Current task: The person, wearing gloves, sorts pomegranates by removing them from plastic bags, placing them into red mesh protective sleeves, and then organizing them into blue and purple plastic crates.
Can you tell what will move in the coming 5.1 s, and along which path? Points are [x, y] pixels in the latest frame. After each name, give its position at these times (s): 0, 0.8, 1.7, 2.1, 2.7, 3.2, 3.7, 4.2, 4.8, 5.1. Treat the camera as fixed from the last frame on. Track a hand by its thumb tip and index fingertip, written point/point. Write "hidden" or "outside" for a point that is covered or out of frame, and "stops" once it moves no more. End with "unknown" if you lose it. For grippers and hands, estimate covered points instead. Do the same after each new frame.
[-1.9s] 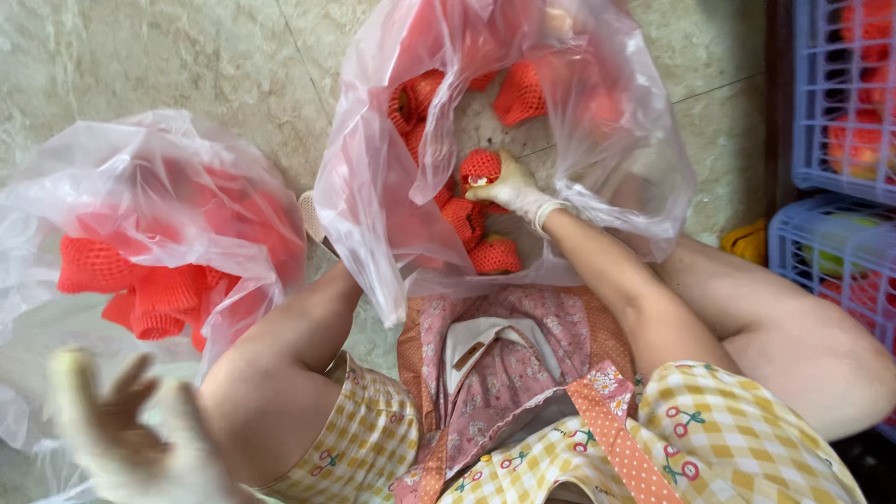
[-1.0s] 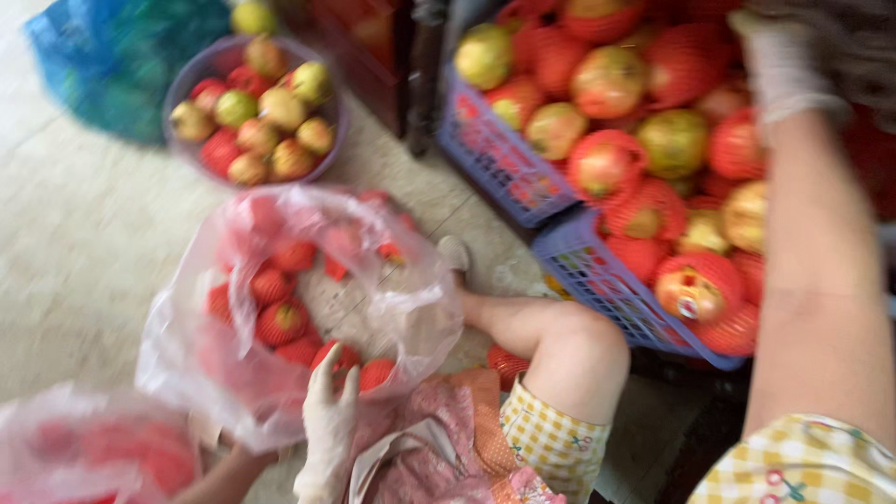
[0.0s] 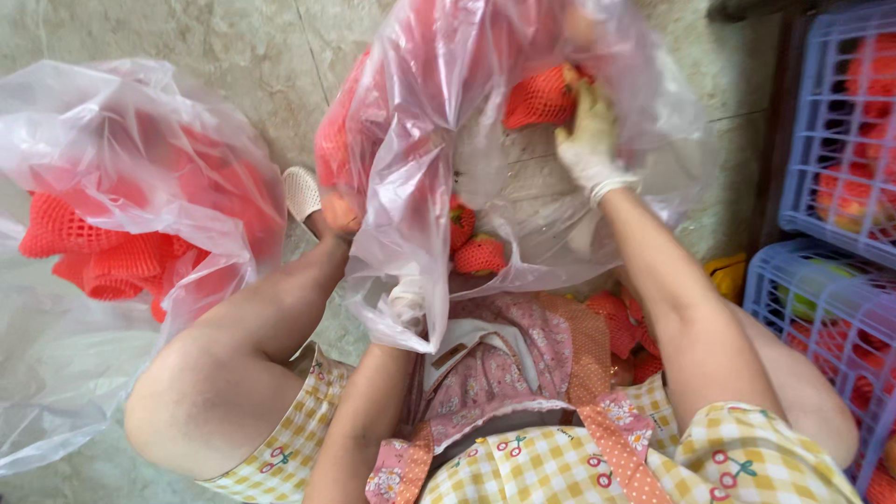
blushed pomegranate in red mesh sleeve: [543, 95] [510, 173] [592, 319] [601, 326] [583, 291] [599, 309] [605, 311] outside hidden hidden
translucent plastic bag of pomegranates: [504, 154] [505, 204] stops
left hand: [443, 274]/[433, 228] [485, 230]/[452, 187] [570, 345]/[549, 271] [579, 370]/[575, 289] [521, 269]/[527, 252] [545, 287]/[550, 277] [624, 358]/[618, 335] [552, 316]/[565, 263] [489, 267]/[484, 216] [483, 265]/[476, 216]
right hand: [559, 131]/[587, 80] [508, 168]/[511, 148] [659, 340]/[630, 281] [677, 298]/[639, 282] [602, 345]/[632, 293] [704, 312]/[611, 277] [602, 333]/[659, 262] outside outside outside

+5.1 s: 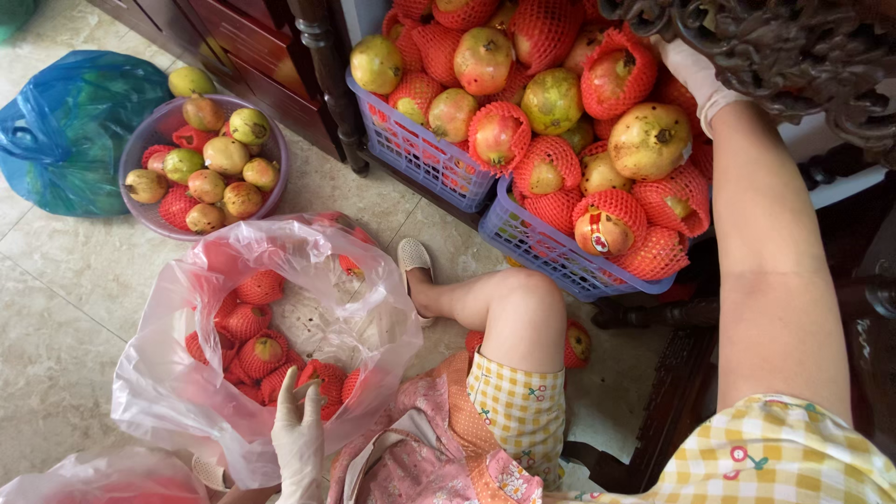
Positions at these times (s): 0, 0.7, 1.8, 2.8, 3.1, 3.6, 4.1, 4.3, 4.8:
spotted yellow pomegranate in red mesh sleeve: [349, 265] [349, 265] [386, 272] [313, 365] [345, 363] [361, 375] [354, 375] [367, 377] [375, 374]
translucent plastic bag of pomegranates: [269, 343] [269, 343] [230, 328] [273, 335] [286, 334] stops
left hand: [315, 392]/[293, 369] [340, 370]/[323, 357] [265, 380]/[243, 364] [273, 385]/[282, 366] [278, 383]/[310, 357] [291, 390]/[326, 365] [286, 411]/[309, 374] [341, 393]/[328, 381] [394, 413]/[321, 380]
right hand: [655, 30]/[669, 23] [373, 326]/[357, 312] [356, 274]/[375, 251] [305, 368]/[289, 339] [339, 328]/[340, 327] [355, 337]/[356, 336] [367, 341]/[353, 356] [368, 341]/[342, 364] [377, 334]/[352, 339]

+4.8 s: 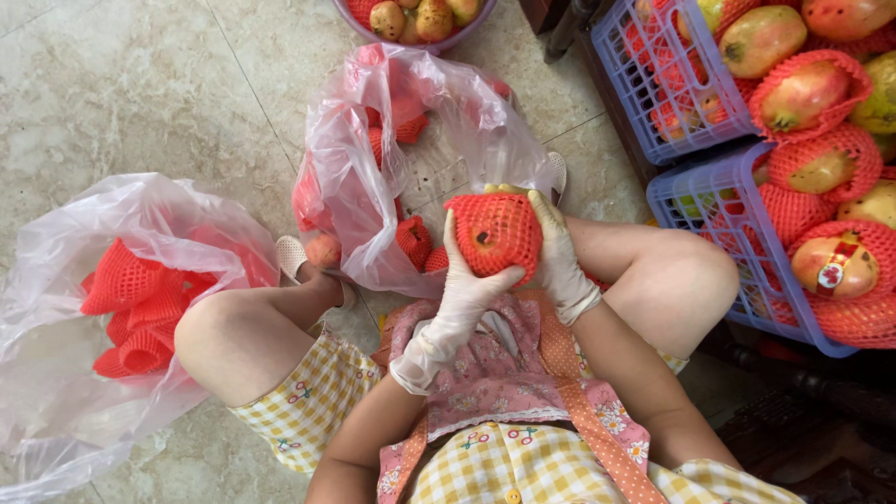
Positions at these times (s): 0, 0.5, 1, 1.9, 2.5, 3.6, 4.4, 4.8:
spotted yellow pomegranate in red mesh sleeve: [494, 235] [491, 233] [527, 164] outside hidden hidden hidden hidden
blemished yellow-green pomegranate: hidden hidden hidden hidden [447, 245] [433, 220] [486, 209] [492, 206]
red foam mesh sleeve: hidden hidden hidden hidden [447, 245] [435, 218] [483, 186] [490, 183]
translucent plastic bag of pomegranates: [423, 165] [423, 165] [423, 165] [423, 165] [423, 165] [400, 132] [403, 150] [403, 150]
left hand: [519, 270]/[452, 211] [504, 286]/[454, 204] [550, 246]/[501, 131] [439, 187]/[420, 164] [407, 198]/[365, 173] [384, 202]/[362, 160] [512, 243]/[436, 178] [511, 241]/[447, 186]
right hand: [535, 191]/[501, 186] [524, 191]/[515, 193] [529, 181]/[551, 101] outside [475, 188]/[454, 186] [442, 200]/[430, 208] [479, 224]/[458, 211] [525, 180]/[491, 176]

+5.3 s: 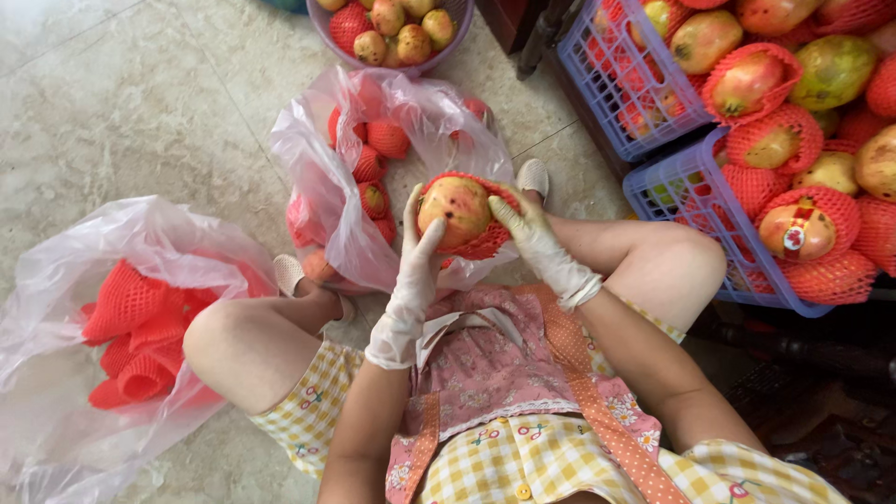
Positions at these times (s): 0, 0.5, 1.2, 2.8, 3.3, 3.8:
blemished yellow-green pomegranate: [456, 211] [421, 214] [407, 212] [620, 98] outside outside
red foam mesh sleeve: [483, 227] [429, 214] [473, 232] [224, 178] hidden hidden
left hand: [436, 223]/[421, 191] [375, 216]/[422, 194] [357, 221]/[414, 193] [261, 191]/[229, 148] unknown
right hand: [492, 199]/[478, 184] [514, 196]/[498, 172] [489, 241]/[491, 224] [619, 105]/[635, 74] outside outside

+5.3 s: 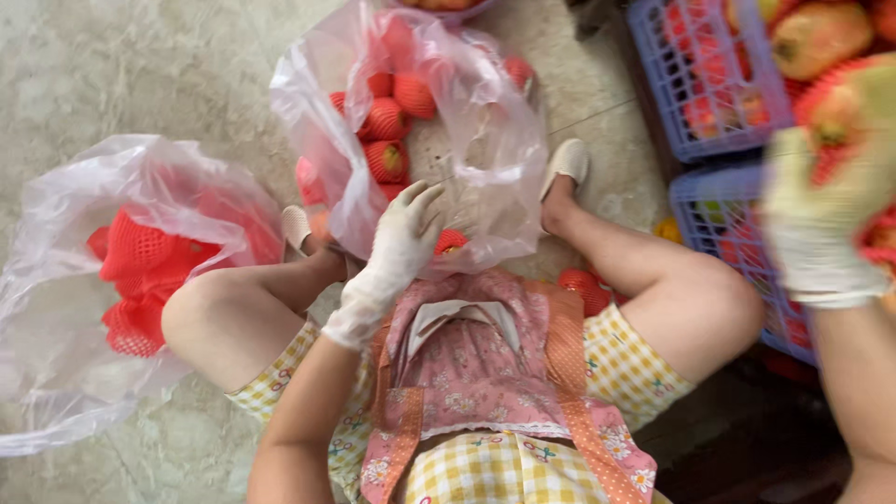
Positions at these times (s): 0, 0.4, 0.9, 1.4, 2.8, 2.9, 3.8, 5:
small pomegranate in red mesh sleeve: [449, 242] [449, 242] [429, 241] [427, 253] [603, 48] outside hidden hidden
translucent plastic bag of pomegranates: [413, 140] [419, 172] [402, 179] [378, 125] [378, 125] [378, 125] [378, 125] [379, 145]
left hand: [437, 221]/[438, 190] [380, 251]/[382, 228] [345, 292]/[344, 267] [414, 271]/[408, 245] [488, 144]/[497, 102] [515, 170]/[521, 122] [374, 211]/[375, 204] [372, 230]/[350, 212]

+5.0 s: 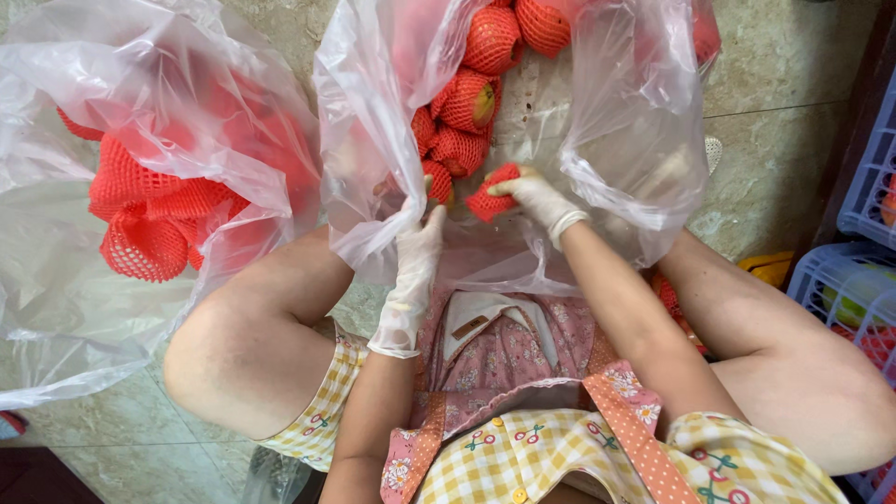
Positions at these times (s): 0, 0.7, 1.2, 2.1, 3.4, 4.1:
empty red foam mesh sleeve: [493, 193] [93, 217] [60, 178] stops
stickered pomegranate in red mesh sleeve: [434, 183] [418, 200] [430, 201] [514, 251] [736, 438] outside
left hand: [448, 210]/[422, 175] [114, 296]/outside [496, 249]/[486, 204] [471, 225]/[482, 187] [679, 468]/[699, 369] outside/[822, 460]
right hand: [492, 187]/[487, 177] [422, 226]/[421, 172] [425, 228]/[451, 179] [550, 238]/[554, 215] [772, 389]/[809, 355] outside

